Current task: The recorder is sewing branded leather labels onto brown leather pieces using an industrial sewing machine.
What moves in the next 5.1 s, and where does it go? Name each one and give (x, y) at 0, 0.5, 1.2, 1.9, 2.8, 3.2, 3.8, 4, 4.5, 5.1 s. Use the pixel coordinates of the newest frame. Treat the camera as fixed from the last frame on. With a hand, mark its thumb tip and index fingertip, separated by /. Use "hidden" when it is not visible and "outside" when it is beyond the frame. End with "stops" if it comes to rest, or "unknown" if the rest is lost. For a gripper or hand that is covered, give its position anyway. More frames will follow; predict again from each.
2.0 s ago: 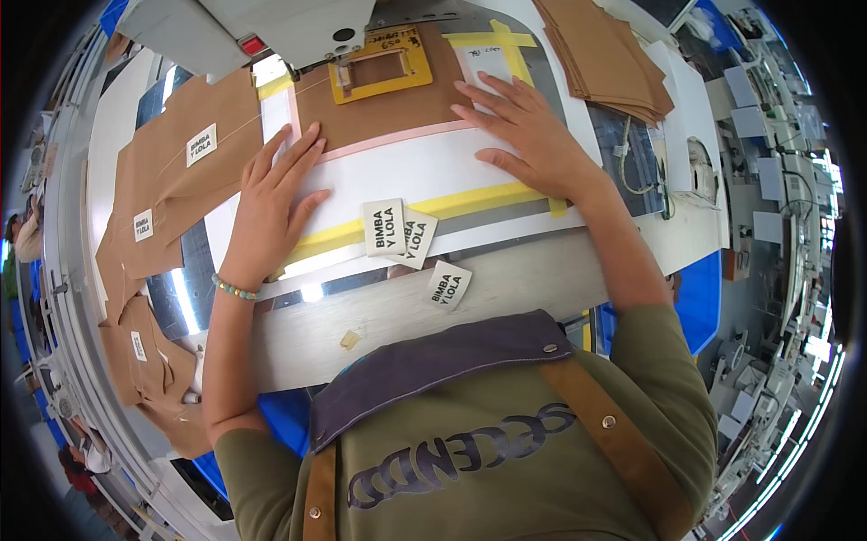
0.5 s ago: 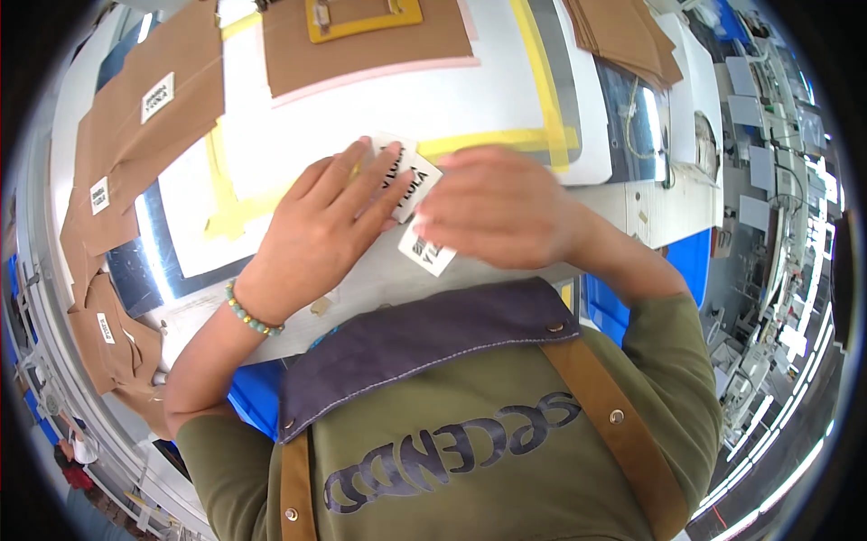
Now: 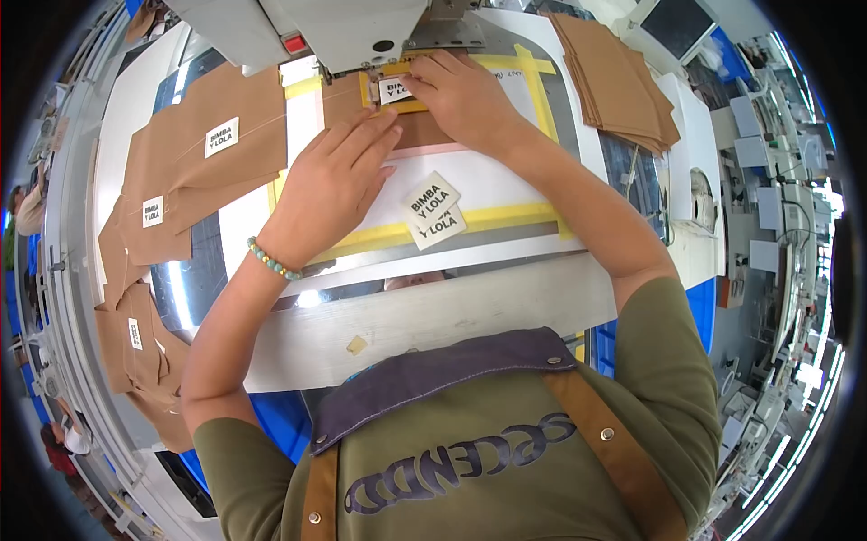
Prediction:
white BIMBA Y LOLA label: (397, 89) (400, 88) (394, 91) (392, 81) (392, 71) (389, 76) (388, 70) (392, 68) (399, 59) (383, 59)
left hand: (382, 178)/(400, 132) (385, 151)/(385, 98) (343, 143)/(349, 105) (299, 158)/(347, 133) (341, 136)/(349, 93) (387, 112)/(390, 82) (392, 107)/(397, 78) (392, 106)/(397, 77) (384, 103)/(378, 68) (306, 125)/(319, 82)
right hand: (420, 97)/(406, 81) (436, 122)/(428, 92) (405, 126)/(393, 101) (401, 118)/(387, 95) (615, 65)/(597, 33) unknown

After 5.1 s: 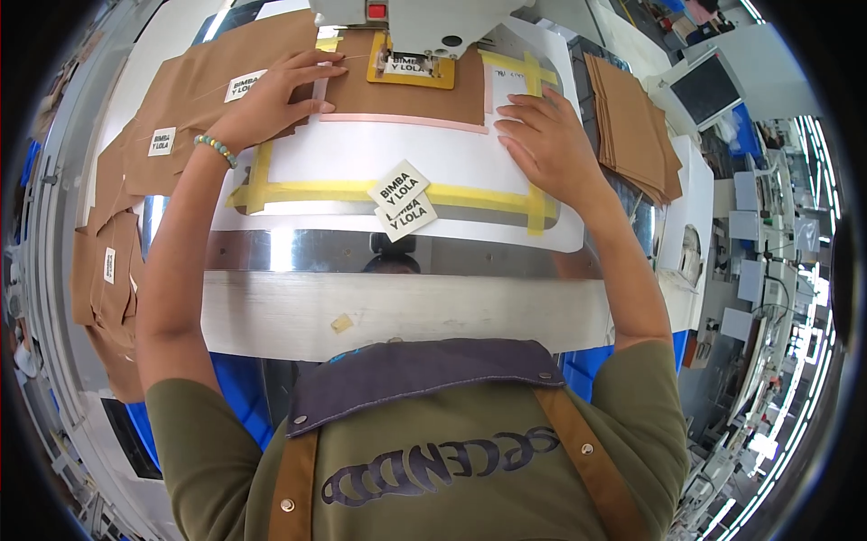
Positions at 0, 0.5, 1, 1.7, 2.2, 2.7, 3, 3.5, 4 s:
white BIMBA Y LOLA label: (408, 64) (434, 85) (256, 84) (262, 76) stops
brown leather piece: (406, 89) (457, 110) (258, 94) stops
brown leather piece: (631, 124) (631, 124) (628, 116) (510, 91) (440, 106) (430, 105) (429, 106) stops
left hand: (321, 108)/(344, 70) (353, 110)/(363, 100) (189, 124)/(193, 116) (365, 149)/(400, 108) (366, 176)/(391, 121) (346, 169)/(364, 118) (343, 166)/(358, 116) stops
right hand: (506, 142)/(502, 129) (631, 122)/(630, 107) (628, 158)/(627, 149) (456, 140)/(443, 131) (495, 147)/(494, 118) (491, 170)/(488, 118) (503, 177)/(505, 126) (506, 179)/(503, 132) (494, 186)/(491, 134)

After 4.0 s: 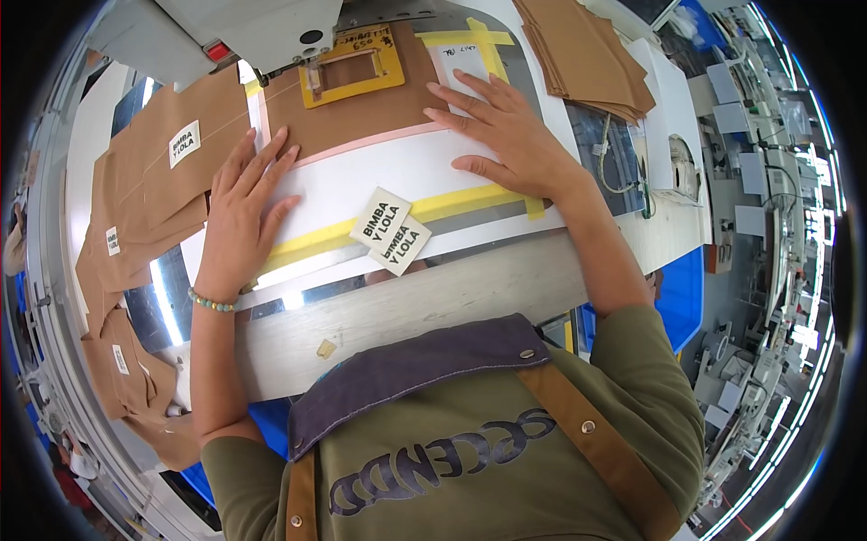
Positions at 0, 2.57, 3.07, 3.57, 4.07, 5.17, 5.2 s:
white BIMBA Y LOLA label: (381, 219) (381, 219) (381, 219) (381, 219) (380, 219) (344, 82) (345, 79)
left hand: (289, 196)/(291, 146) (309, 187)/(294, 129) (297, 202)/(291, 146) (285, 196)/(283, 149) (366, 256)/(374, 206) (335, 160)/(335, 111) (339, 157)/(336, 108)

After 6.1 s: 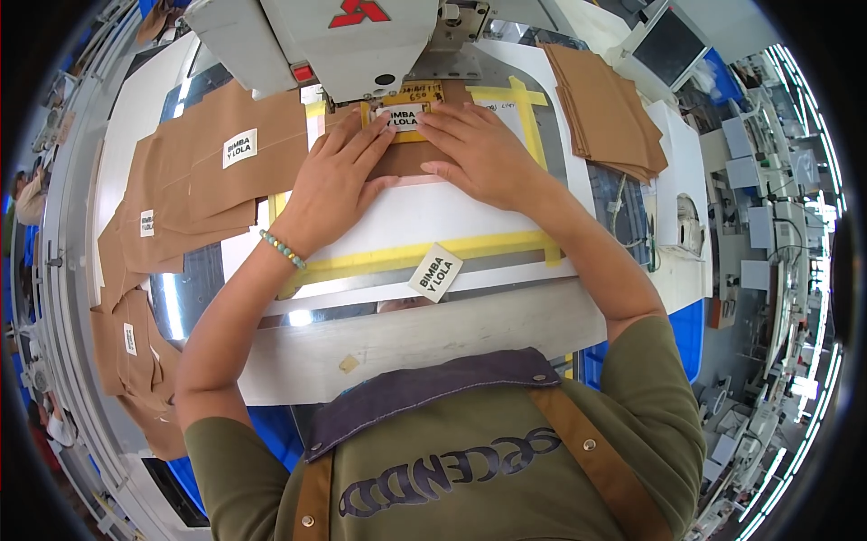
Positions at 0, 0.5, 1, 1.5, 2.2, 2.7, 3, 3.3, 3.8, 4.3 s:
white BIMBA Y LOLA label: (401, 119) (400, 121) (394, 120) (396, 120) (398, 103) (399, 101) (375, 116) (369, 118) (375, 118) (376, 104)
left hand: (389, 179)/(386, 129) (371, 163)/(381, 127) (342, 167)/(344, 134) (339, 174)/(343, 138) (339, 164)/(338, 129) (340, 159)/(336, 132) (360, 163)/(364, 128) (369, 160)/(376, 129) (367, 158)/(379, 129) (368, 148)/(373, 114)
right hand: (427, 168)/(423, 129) (417, 152)/(420, 126) (426, 141)/(398, 131) (421, 137)/(393, 133) (422, 131)/(405, 113) (533, 92)/(529, 79) (536, 96)/(531, 86) (532, 97)/(529, 82) (533, 98)/(531, 79) (529, 98)/(526, 87)

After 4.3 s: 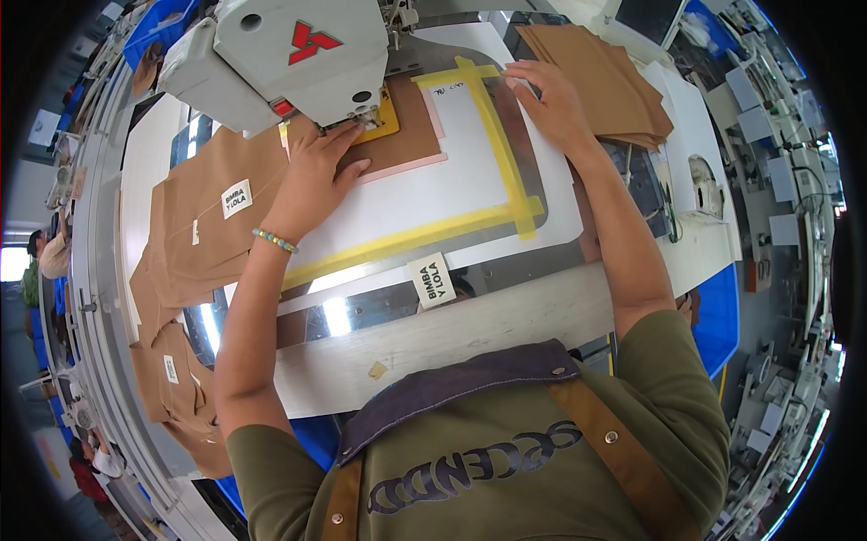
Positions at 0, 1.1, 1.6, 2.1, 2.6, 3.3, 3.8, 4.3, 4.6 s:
white BIMBA Y LOLA label: (360, 120) (388, 130) (287, 156) (230, 185) (239, 181) stops
brown leather piece: (375, 146) (401, 156) (291, 168) (237, 194) (249, 189) stops
brown leather piece: (601, 83) (601, 83) (601, 83) (588, 76) (591, 75) (489, 117) (402, 154) stops
left hand: (360, 164)/(360, 130) (328, 179)/(334, 164) (245, 214)/(248, 207) (186, 237)/(187, 214) (246, 215)/(246, 191) (423, 201)/(436, 165) (350, 204)/(357, 190) (340, 228)/(337, 186) (342, 228)/(334, 178)
right hand: (510, 84)/(506, 73) (481, 158)/(478, 144) (605, 128)/(600, 111) (612, 121)/(606, 112) (618, 107)/(616, 104) (469, 184)/(460, 179) (491, 158)/(475, 145) (474, 199)/(464, 146) (479, 200)/(465, 146)

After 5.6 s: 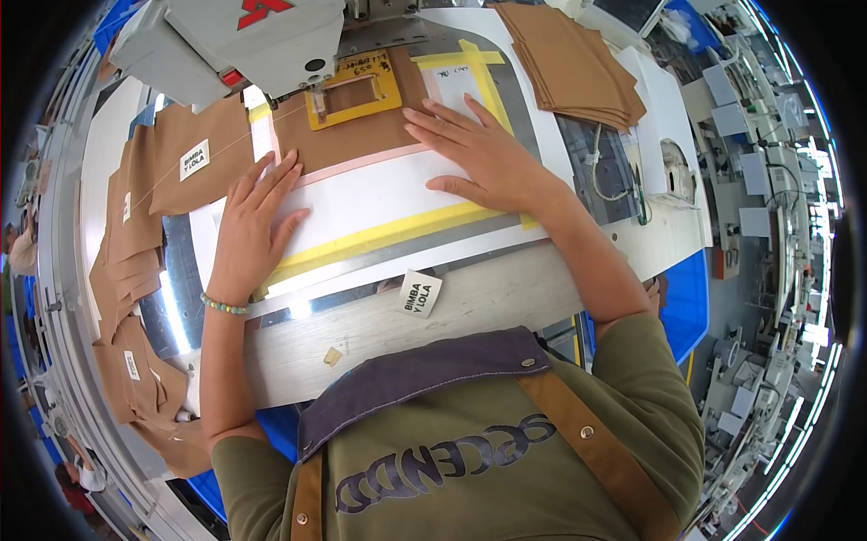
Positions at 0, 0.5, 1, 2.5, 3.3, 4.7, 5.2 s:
white BIMBA Y LOLA label: (419, 293) (419, 293) (419, 293) (419, 293) (382, 183) (347, 101) (347, 102)
left hand: (301, 212)/(297, 163) (297, 208)/(304, 165) (297, 212)/(293, 157) (305, 217)/(298, 162) (336, 219)/(342, 169) (344, 161)/(329, 113) (330, 155)/(329, 114)

